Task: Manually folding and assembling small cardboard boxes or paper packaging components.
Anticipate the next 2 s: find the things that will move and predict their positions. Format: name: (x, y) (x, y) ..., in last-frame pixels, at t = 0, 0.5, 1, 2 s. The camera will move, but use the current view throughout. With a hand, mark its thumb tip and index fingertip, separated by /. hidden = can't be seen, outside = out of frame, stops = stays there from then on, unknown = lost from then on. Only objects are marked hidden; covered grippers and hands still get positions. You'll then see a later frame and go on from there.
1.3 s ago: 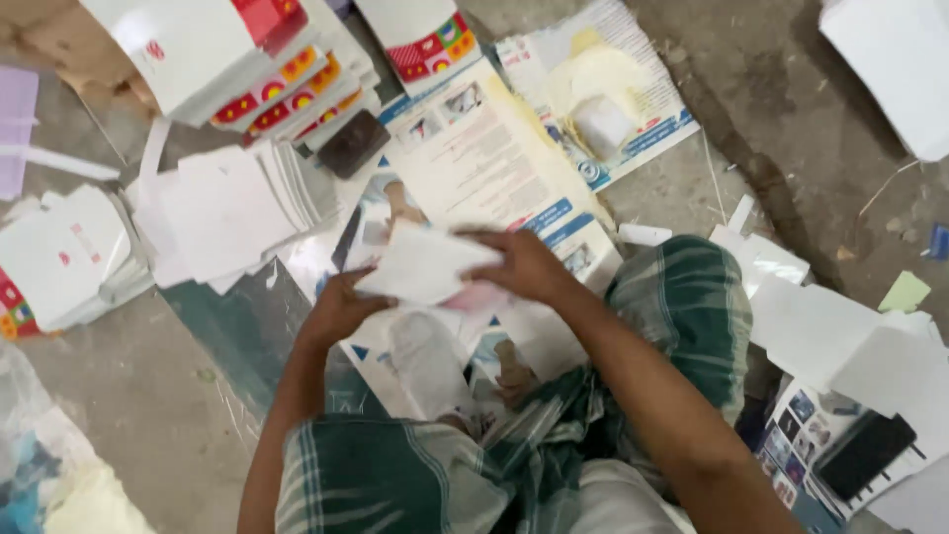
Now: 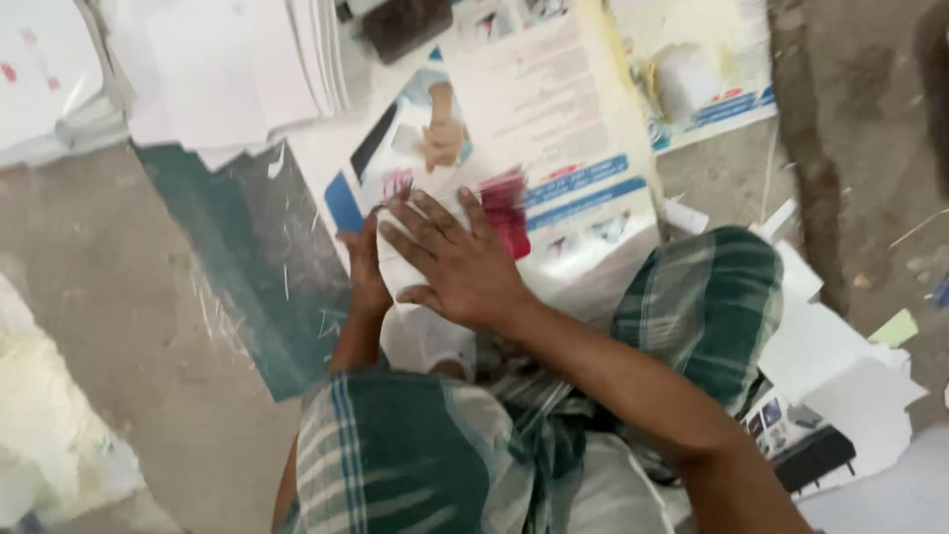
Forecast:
left hand: (340, 222)/(407, 189) (350, 242)/(402, 214) (343, 251)/(386, 186) (402, 208)/(427, 251)
right hand: (392, 315)/(376, 245) (418, 308)/(414, 231) (544, 222)/(510, 192) (464, 287)/(475, 265)

